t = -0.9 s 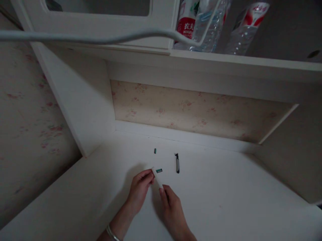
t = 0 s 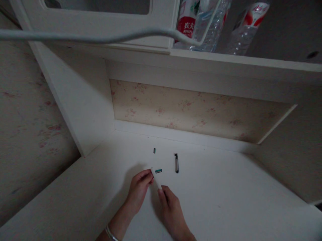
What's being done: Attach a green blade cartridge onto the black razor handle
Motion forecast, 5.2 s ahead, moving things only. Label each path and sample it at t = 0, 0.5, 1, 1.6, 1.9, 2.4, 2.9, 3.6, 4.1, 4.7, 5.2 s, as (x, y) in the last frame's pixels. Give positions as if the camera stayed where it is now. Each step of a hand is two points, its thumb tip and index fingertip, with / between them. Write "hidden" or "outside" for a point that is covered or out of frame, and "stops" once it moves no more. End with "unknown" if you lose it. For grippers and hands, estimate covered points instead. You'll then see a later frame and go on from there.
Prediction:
white toothbrush with dark bristles: (159, 184) (163, 181) (160, 183) (161, 183) (161, 183) (160, 183) (162, 182) (161, 183) (181, 170) (204, 165) (204, 166)
right hand: (161, 189)/(156, 191) (163, 187)/(158, 191) (161, 188)/(157, 191) (162, 188)/(157, 192) (161, 189)/(156, 192) (161, 188)/(156, 191) (162, 187)/(157, 190) (162, 188)/(157, 190) (184, 175)/(182, 171) (208, 170)/(206, 168) (206, 169)/(207, 166)

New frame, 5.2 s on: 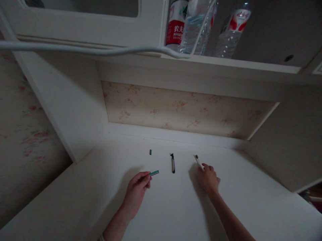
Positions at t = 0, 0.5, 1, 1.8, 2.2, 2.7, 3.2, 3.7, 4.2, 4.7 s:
green blade cartridge: (154, 173) (158, 177) (164, 177) (211, 168) stops
black razor handle: (173, 163) (173, 163) (173, 163) (173, 163) (173, 163) (173, 163) (173, 161) (169, 183) (171, 187) (171, 187)
left hand: (150, 176)/(150, 174) (153, 179)/(155, 177) (156, 179)/(158, 178) (160, 185)/(161, 186) (161, 185)/(162, 186) (160, 185)/(162, 186) (160, 185)/(162, 187) (155, 172)/(156, 172) (148, 156)/(151, 152) (150, 155)/(152, 150)
right hand: (201, 167)/(202, 165) (164, 181)/(159, 174) (171, 181)/(167, 179) (214, 170)/(214, 171) (213, 169)/(214, 170) (176, 165)/(177, 162) (174, 162)/(173, 165) (168, 178)/(167, 180) (167, 182)/(168, 183) (166, 184)/(166, 178)

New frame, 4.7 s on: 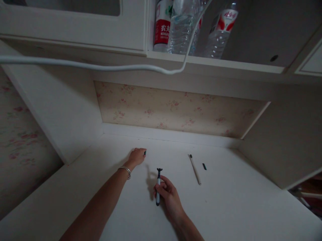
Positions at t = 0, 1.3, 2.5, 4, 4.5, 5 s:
green blade cartridge: (145, 153) (146, 172) (150, 181) (151, 184) stops
black razor handle: (158, 187) (153, 198) (155, 201) (157, 203) (158, 207) (158, 207)
left hand: (145, 155)/(147, 151) (144, 173)/(148, 169) (147, 184)/(151, 177) (149, 190)/(152, 179) stops
right hand: (157, 184)/(158, 178) (159, 185)/(153, 187) (157, 192)/(153, 199) (156, 192)/(153, 201) stops

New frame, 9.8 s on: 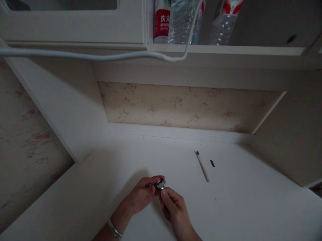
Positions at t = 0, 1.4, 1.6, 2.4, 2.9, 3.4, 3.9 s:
green blade cartridge: (158, 183) (158, 184) (158, 183) (160, 177) (162, 172) (194, 154) (193, 153)
black razor handle: (166, 202) (165, 206) (165, 205) (165, 200) (170, 182) (199, 162) (197, 160)
left hand: (155, 189)/(158, 179) (153, 189)/(158, 181) (154, 188)/(158, 179) (159, 180)/(160, 178) (161, 181)/(161, 172) (162, 181)/(162, 176) (162, 183)/(164, 179)
right hand: (162, 189)/(160, 200) (165, 188)/(158, 201) (165, 187)/(159, 201) (165, 182)/(157, 190) (168, 182)/(165, 175) (196, 162)/(196, 163) (195, 159)/(197, 161)

